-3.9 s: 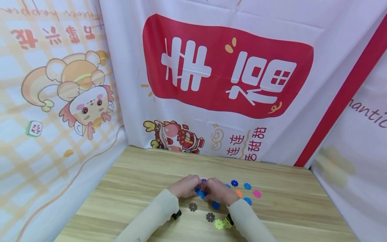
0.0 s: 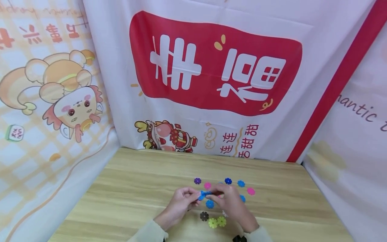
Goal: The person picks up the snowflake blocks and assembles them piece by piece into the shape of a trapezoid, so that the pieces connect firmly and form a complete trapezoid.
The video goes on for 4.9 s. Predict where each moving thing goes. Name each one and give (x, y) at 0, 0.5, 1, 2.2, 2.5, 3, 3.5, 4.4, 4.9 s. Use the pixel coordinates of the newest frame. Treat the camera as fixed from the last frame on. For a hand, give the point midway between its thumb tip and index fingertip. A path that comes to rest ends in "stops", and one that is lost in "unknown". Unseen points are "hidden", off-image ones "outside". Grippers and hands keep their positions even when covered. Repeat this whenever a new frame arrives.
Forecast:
blue snowflake block: (201, 196) (203, 202) (197, 208) (180, 202) (183, 204) (189, 208) (192, 209) (194, 211) (198, 212)
blue snowflake block: (207, 194) (207, 198) (200, 200) (182, 195) (186, 197) (192, 199) (195, 201) (198, 203) (199, 208)
brown snowflake block: (186, 207) (186, 207) (186, 207) (186, 207) (192, 205) (202, 196) (202, 198) (203, 200) (204, 203)
left hand: (198, 193) (200, 199) (197, 201) (179, 194) (182, 197) (189, 200) (191, 201) (194, 202) (198, 201)
right hand: (203, 195) (205, 196) (198, 199) (184, 209) (191, 203) (200, 196) (200, 197) (201, 199) (202, 203)

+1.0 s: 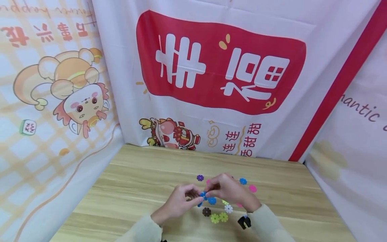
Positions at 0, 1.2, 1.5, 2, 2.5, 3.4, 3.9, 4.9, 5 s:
blue snowflake block: (200, 203) (184, 197) (186, 200) (193, 203) (195, 205) (198, 207) (201, 207) (190, 215) (189, 215)
blue snowflake block: (204, 196) (186, 191) (189, 193) (196, 195) (199, 197) (201, 199) (203, 203) (192, 209) (192, 209)
brown snowflake block: (190, 203) (190, 203) (195, 201) (205, 192) (205, 193) (206, 196) (207, 198) hidden hidden
left hand: (200, 196) (183, 190) (186, 192) (192, 196) (194, 196) (198, 198) (202, 196) (195, 200) (195, 200)
right hand: (201, 195) (188, 204) (194, 199) (203, 192) (204, 193) (204, 194) (205, 198) stops

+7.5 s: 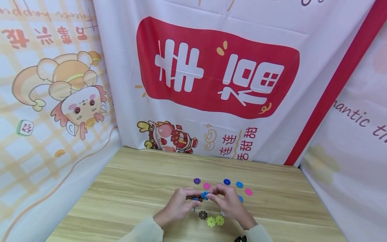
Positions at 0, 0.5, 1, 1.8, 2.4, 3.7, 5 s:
blue snowflake block: (194, 209) (198, 216) (191, 216) (191, 218) (195, 219) (198, 229) (196, 227)
blue snowflake block: (195, 200) (196, 210) (189, 210) (190, 212) (193, 212) (194, 221) (192, 220)
brown snowflake block: (200, 198) (200, 205) (193, 205) (193, 206) (196, 205) (196, 214) (193, 213)
blue snowflake block: (205, 196) (202, 199) (196, 199) (196, 200) (199, 198) (198, 207) (193, 203)
brown snowflake block: (203, 215) (203, 215) (203, 215) (204, 204) (207, 195) (203, 201) (198, 201)
left hand: (201, 199) (200, 199) (192, 198) (192, 198) (194, 197) (200, 201) (196, 202)
right hand: (205, 195) (202, 199) (200, 209) (202, 204) (206, 194) (201, 202) (206, 220)

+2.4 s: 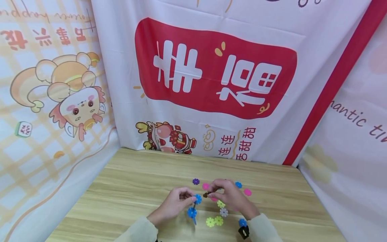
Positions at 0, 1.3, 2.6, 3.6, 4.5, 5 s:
blue snowflake block: (194, 220) (197, 229) (195, 228) (196, 226) (195, 222) (195, 221)
blue snowflake block: (192, 212) (193, 222) (191, 221) (192, 220) (191, 217) (191, 216)
brown snowflake block: (195, 206) (195, 214) (192, 213) (193, 212) stops
blue snowflake block: (198, 199) (197, 208) (192, 203) (193, 202) stops
brown snowflake block: (206, 195) (202, 201) (197, 201) stops
yellow snowflake block: (210, 222) (210, 222) (210, 219) (206, 196) (205, 195) (201, 194)
right hand: (205, 194) (200, 202) (205, 220) (204, 193) (203, 193) (200, 193)

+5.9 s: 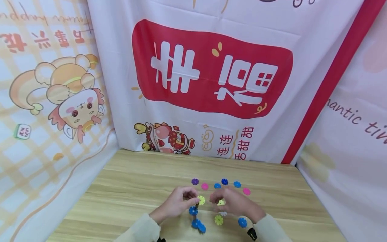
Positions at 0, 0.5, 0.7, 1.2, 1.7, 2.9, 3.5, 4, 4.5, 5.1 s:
blue snowflake block: (201, 229) (202, 229) (202, 228) (202, 230) (200, 230) (202, 233) (198, 225) (197, 224) (197, 217) (198, 215)
blue snowflake block: (197, 224) (196, 225) (196, 225) (197, 226) (195, 226) (196, 229) (192, 222) (192, 221) (193, 216) (194, 214)
blue snowflake block: (193, 210) (193, 210) (192, 210) (193, 212) (191, 211) (190, 215) (185, 212) (185, 212) (184, 208) (187, 207)
yellow snowflake block: (201, 200) (200, 199) (200, 199) (200, 199) (198, 198) (194, 200) (188, 198) stops
yellow snowflake block: (219, 220) (219, 220) (218, 220) (211, 200) (205, 195) (199, 198) (194, 196) stops
purple snowflake block: (195, 182) (195, 182) (195, 182) (195, 182) (195, 182) (195, 182) (195, 182) (194, 182) (198, 183) (201, 188)
right hand: (208, 207) (212, 219) (212, 220) (209, 199) (204, 194) (198, 199) (194, 181) (192, 183) (197, 183) (200, 189)

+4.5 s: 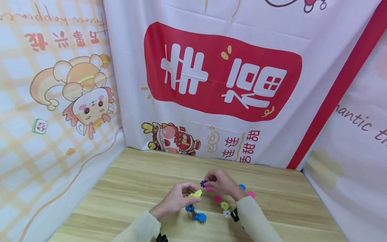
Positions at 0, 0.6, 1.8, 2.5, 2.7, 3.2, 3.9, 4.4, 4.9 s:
blue snowflake block: (202, 218) (203, 216) (219, 214) (220, 207) (221, 208) (221, 209) (223, 214) (222, 219) (220, 230)
blue snowflake block: (198, 216) (199, 215) (215, 216) (215, 209) (215, 210) (216, 212) (218, 217) (216, 221) (214, 230)
brown snowflake block: (193, 214) (196, 213) (209, 214) (209, 208) (209, 209) (210, 211) (212, 216) (210, 220) (208, 226)
blue snowflake block: (190, 208) (192, 207) (204, 211) (203, 206) (203, 207) (204, 209) (206, 213) (204, 216) (202, 221)
brown snowflake block: hidden hidden (202, 207) (200, 201) (200, 202) (201, 204) (202, 208) (201, 210) (200, 214)
yellow snowflake block: (192, 196) (195, 196) (201, 202) (197, 197) (197, 197) (198, 199) (200, 202) (198, 204) (197, 207)
yellow snowflake block: (198, 193) (200, 194) (204, 198) (199, 192) (199, 193) (199, 194) (201, 196) (200, 197) (200, 201)
purple snowflake block: (204, 184) (208, 189) (206, 190) (200, 186) (200, 187) (200, 187) (203, 189) (203, 191) (202, 194)
yellow snowflake block: (224, 205) (224, 205) (224, 205) (224, 205) (224, 205) (225, 202) (214, 183) (208, 187) (207, 191)
left hand: (197, 194) (199, 195) (204, 191) (196, 186) (196, 187) (196, 187) (199, 189) (199, 190) (198, 194)
right hand: (202, 184) (206, 190) (204, 193) (220, 199) (220, 204) (222, 200) (212, 184) (206, 187) (205, 191)

